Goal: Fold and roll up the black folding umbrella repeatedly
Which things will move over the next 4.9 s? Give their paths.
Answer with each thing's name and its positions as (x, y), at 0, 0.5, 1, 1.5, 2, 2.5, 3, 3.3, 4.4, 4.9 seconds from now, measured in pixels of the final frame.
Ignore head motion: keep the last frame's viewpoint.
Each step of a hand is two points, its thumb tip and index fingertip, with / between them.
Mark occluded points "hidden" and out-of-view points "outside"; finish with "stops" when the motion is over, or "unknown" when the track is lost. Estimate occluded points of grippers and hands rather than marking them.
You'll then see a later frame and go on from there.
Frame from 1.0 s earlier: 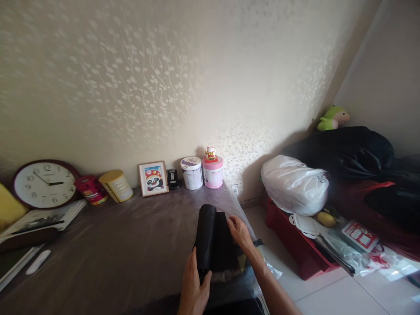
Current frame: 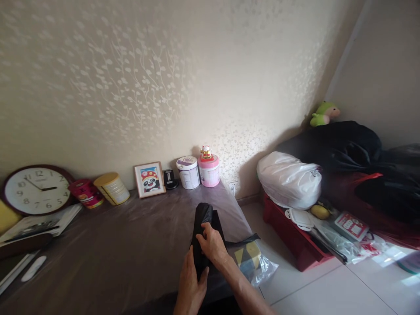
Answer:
right hand: (200, 235)/(199, 227) (193, 249)/(191, 251) (196, 251)/(190, 253) (193, 225)/(188, 221) (197, 209)/(194, 206) (221, 214)/(216, 213) (214, 220)/(208, 216) (214, 224)/(208, 218) (211, 219)/(206, 215) (211, 218)/(207, 213)

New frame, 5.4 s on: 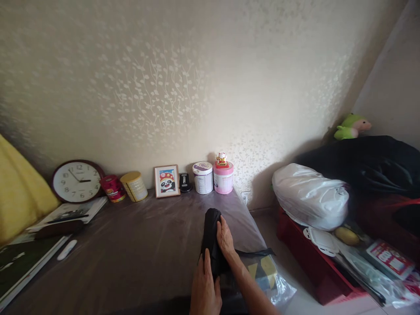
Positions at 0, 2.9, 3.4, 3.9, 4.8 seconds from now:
black folding umbrella: (211, 241) (217, 243) (217, 246) (219, 248) (217, 254)
right hand: (219, 223)/(219, 217) (217, 245)/(219, 230) (216, 233)/(212, 236) (217, 234)/(215, 236) unknown

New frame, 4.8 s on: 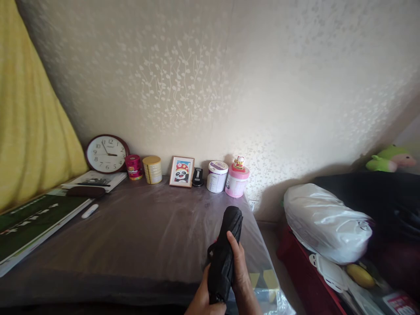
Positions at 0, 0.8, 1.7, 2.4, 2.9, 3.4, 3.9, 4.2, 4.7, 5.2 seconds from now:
black folding umbrella: (224, 254) (222, 252) (221, 254) (216, 249) (217, 247) (214, 246) (213, 251) (213, 253) (213, 252) (209, 250)
left hand: (220, 307)/(218, 258) (206, 309)/(210, 257) (221, 288)/(215, 258) (207, 280)/(210, 246) (205, 279)/(214, 251) (204, 280)/(216, 257) (201, 287)/(203, 254) (193, 295)/(200, 258) (189, 295)/(203, 255) (191, 280)/(193, 253)

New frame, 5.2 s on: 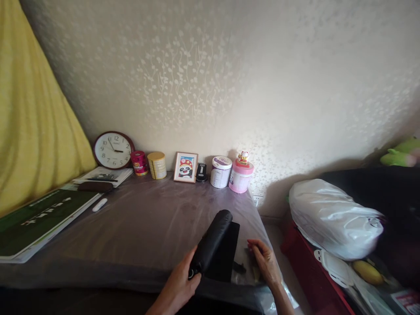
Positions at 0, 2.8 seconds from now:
left hand: (196, 271)/(197, 245) (207, 268)/(211, 250)
right hand: (252, 242)/(248, 241) (258, 267)/(253, 269)

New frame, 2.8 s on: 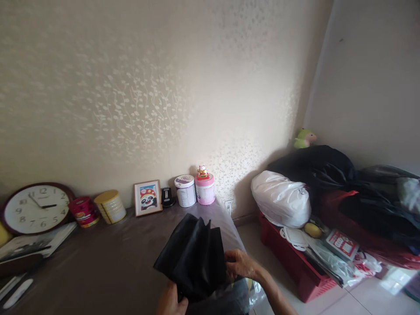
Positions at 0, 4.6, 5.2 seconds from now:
black folding umbrella: (192, 258) (207, 262) (203, 263)
left hand: (183, 295)/(186, 274) (189, 309)/(195, 269) (191, 314)/(196, 277)
right hand: (229, 267)/(225, 271) (228, 248)/(229, 241) (199, 235)/(198, 234)

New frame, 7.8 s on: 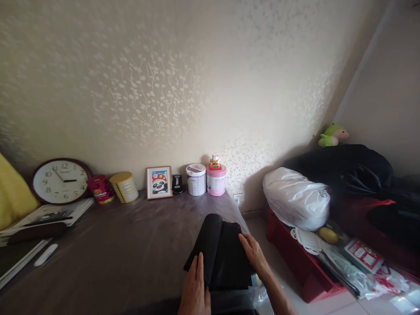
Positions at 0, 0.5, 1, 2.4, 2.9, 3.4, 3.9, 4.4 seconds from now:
right hand: (240, 235)/(238, 239) (216, 220)/(214, 222) (203, 224)/(205, 220) (203, 219)/(199, 222) (235, 227)/(233, 227) (238, 237)/(237, 235) (240, 234)/(237, 238) (233, 229)/(230, 237)

